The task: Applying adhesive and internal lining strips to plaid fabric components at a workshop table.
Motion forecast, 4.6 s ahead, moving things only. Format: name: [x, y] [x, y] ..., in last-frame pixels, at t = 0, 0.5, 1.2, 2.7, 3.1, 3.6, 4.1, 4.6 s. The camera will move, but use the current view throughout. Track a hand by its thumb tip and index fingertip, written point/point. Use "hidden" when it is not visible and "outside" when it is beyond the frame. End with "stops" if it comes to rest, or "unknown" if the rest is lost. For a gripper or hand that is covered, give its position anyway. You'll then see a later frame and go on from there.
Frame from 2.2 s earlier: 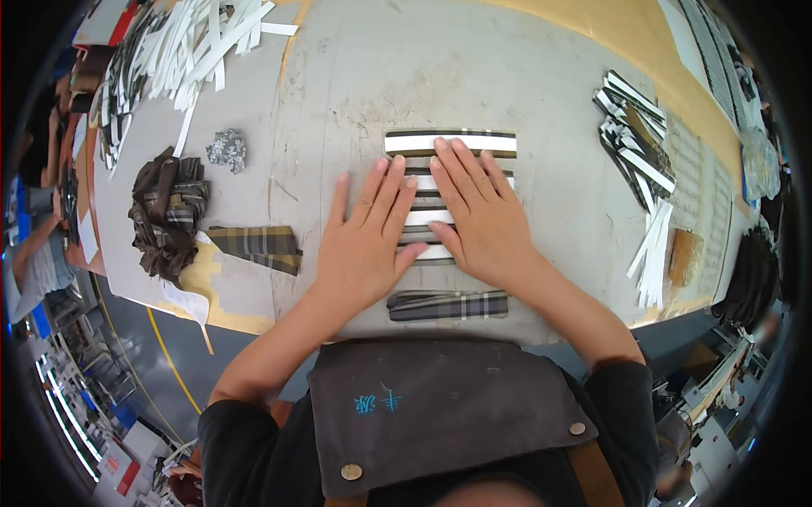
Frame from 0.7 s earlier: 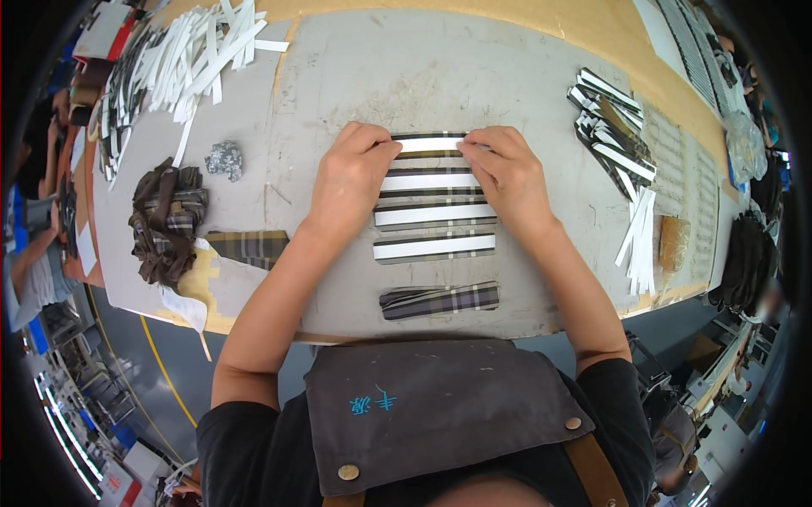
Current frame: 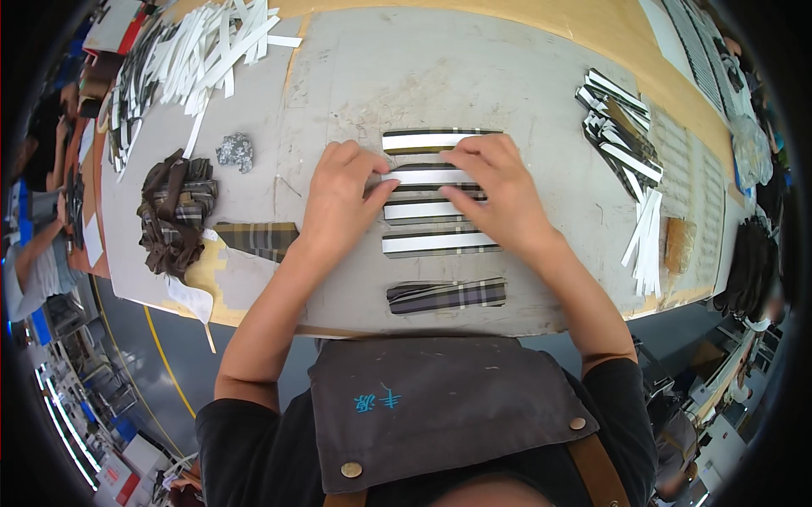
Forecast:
plaid strip with white lining: [441, 141] [441, 141] [429, 142] [444, 231] [593, 171] [588, 173] [629, 122] hidden
plaid strip with white lining: [434, 176] [435, 182] [446, 154] hidden hidden hidden hidden hidden
left hand: [385, 180]/[380, 171] [394, 175]/[389, 173] [406, 150]/[410, 141] [395, 227]/[383, 234] [391, 209]/[402, 220] [401, 240]/[395, 253] [407, 294]/[403, 273] [403, 290]/[400, 283]
right hand: [455, 188]/[452, 158] [438, 198]/[419, 163] [461, 161]/[444, 142] [431, 246]/[422, 228] [596, 132]/[576, 141] [612, 132]/[595, 131] [619, 126]/[637, 109] [469, 293]/[461, 270]

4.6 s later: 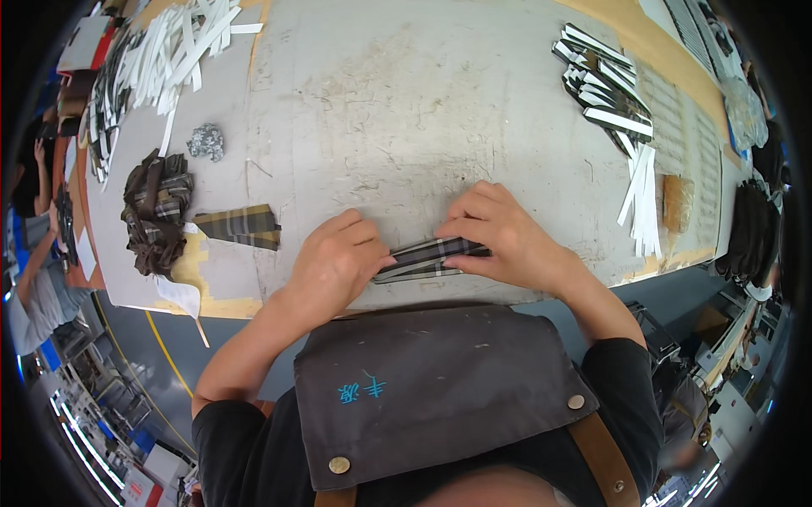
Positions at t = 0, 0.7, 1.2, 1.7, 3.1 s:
purple plaid fabric strip: [429, 253] [417, 149] [399, 84] stops
purple plaid fabric strip: hidden [427, 257] [427, 257] [427, 257] [411, 121]
left hand: [387, 264]/[382, 256] [372, 143]/[369, 141] [377, 114]/[385, 89] [376, 209]/[370, 181] [375, 125]/[368, 105]
right hand: [456, 261]/[445, 238] [460, 134]/[454, 125] [434, 113]/[425, 96] [462, 170]/[454, 140] [453, 127]/[453, 112]

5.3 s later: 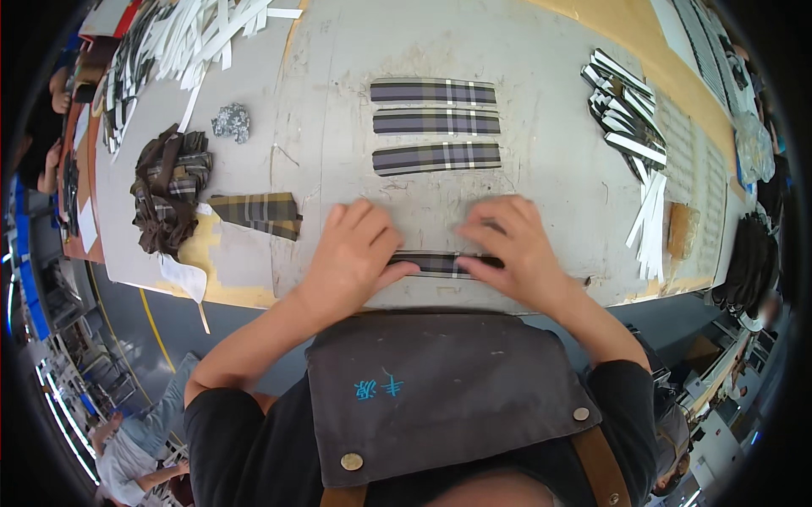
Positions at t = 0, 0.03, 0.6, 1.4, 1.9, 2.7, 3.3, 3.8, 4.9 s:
purple plaid fabric strip: [439, 264] [439, 263] [438, 198] stops
amber glue squeeze bottle: [683, 231] [683, 231] [683, 231] [683, 231] [681, 223] [518, 150] [439, 164] [416, 173] [559, 178]
left hand: [395, 251]/[398, 236] [399, 265]/[401, 251] [395, 184]/[395, 146] [404, 149]/[390, 100] [451, 184]/[453, 157] [463, 268]/[467, 229] [468, 270]/[465, 224] [470, 271]/[464, 231] [457, 266]/[460, 223]
right hand: [474, 250]/[469, 225] [467, 267]/[464, 241] [484, 187]/[482, 164] [619, 134]/[644, 110] [678, 208]/[700, 191] [528, 159]/[547, 104] [427, 199]/[501, 98] [410, 224]/[450, 104] [523, 195]/[591, 135]

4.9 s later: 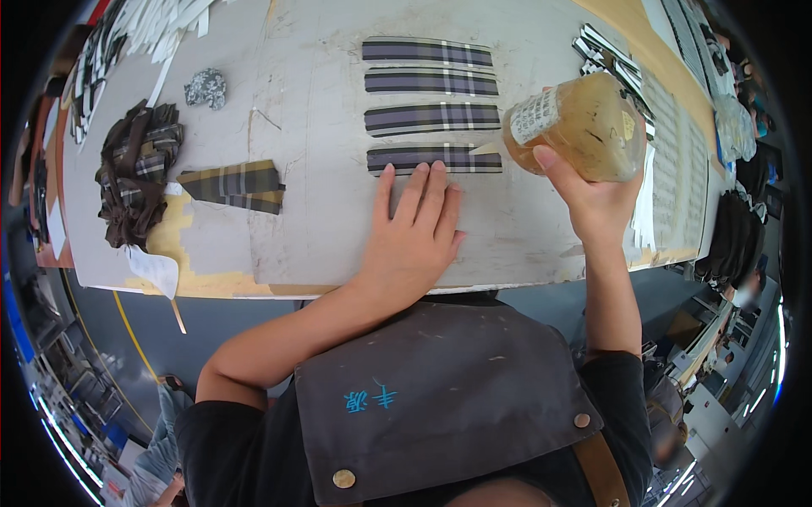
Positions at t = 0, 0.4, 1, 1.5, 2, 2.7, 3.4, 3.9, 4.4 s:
amber glue squeeze bottle: [574, 127] [590, 135] [464, 114] [544, 126] [630, 146] [460, 38] [586, 71] [481, 55] [542, 63]
left hand: [450, 237]/[453, 190] [450, 238]/[452, 190] [458, 241]/[454, 194] [450, 239]/[451, 193] [443, 236]/[448, 193] [375, 175]/[378, 138] [368, 173]/[371, 138] [374, 177]/[372, 149] [371, 176]/[369, 150]
right hand: [528, 152]/[591, 95] [550, 153]/[598, 104] [414, 169]/[486, 63] [493, 159]/[560, 87] [621, 153]/[641, 118] [418, 97]/[483, 21] [545, 100]/[595, 64] [435, 112]/[501, 32] [504, 108]/[561, 48]

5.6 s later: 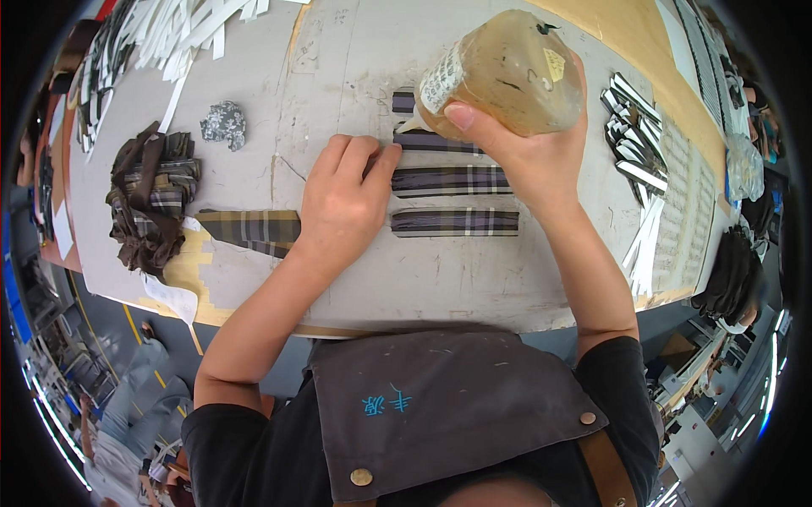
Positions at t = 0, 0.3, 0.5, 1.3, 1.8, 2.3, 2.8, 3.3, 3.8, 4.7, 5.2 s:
amber glue squeeze bottle: [501, 76] [568, 99] [604, 119] [506, 88] [612, 130] [676, 123] [501, 37] [583, 72] [605, 89] [607, 94] [707, 176]
left hand: [373, 175]/[391, 148] [368, 175]/[392, 148] [367, 175]/[389, 148] [370, 178]/[392, 151] [366, 174]/[386, 153] [366, 144]/[388, 116] [379, 139]/[395, 111] [367, 138]/[393, 112] [368, 137]/[391, 114] [363, 136]/[390, 117] [354, 136]/[382, 116]
right hand: [439, 113]/[514, 42] [510, 119]/[573, 66] [556, 128]/[609, 87] [443, 126]/[520, 48] [570, 139]/[616, 100] [694, 132]/[676, 92] [453, 70]/[502, 18] [531, 91]/[587, 49] [554, 103]/[604, 64] [558, 106]/[608, 69] [692, 165]/[703, 156]

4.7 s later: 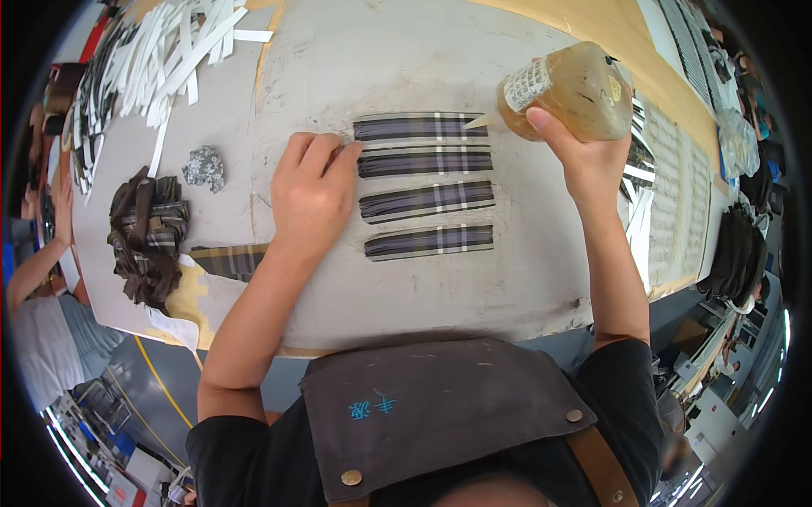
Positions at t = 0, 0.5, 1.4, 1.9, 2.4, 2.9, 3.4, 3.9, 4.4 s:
amber glue squeeze bottle: [566, 94] [695, 163] [670, 226] stops
white lining strip: hidden hidden [641, 220] [545, 249] [498, 276] [450, 276] [431, 244] stops
white lining strip: hidden hidden [644, 220] [583, 231] [509, 259] [518, 245] [523, 221] [521, 218] [518, 216]
left hand: [337, 164]/[359, 144] [327, 165]/[351, 144] [321, 184]/[346, 158] [424, 241]/[455, 227] [461, 279]/[467, 260] [396, 282]/[393, 276] [373, 250]/[359, 260] [371, 247]/[354, 257] [368, 249]/[351, 259]
right hand: [520, 113]/[574, 64] [678, 153]/[690, 141] [630, 235]/[630, 230] [572, 237]/[564, 239] [486, 292]/[486, 275] [491, 281]/[495, 275] [489, 243]/[498, 245] [489, 237]/[501, 241] [488, 235]/[504, 241]

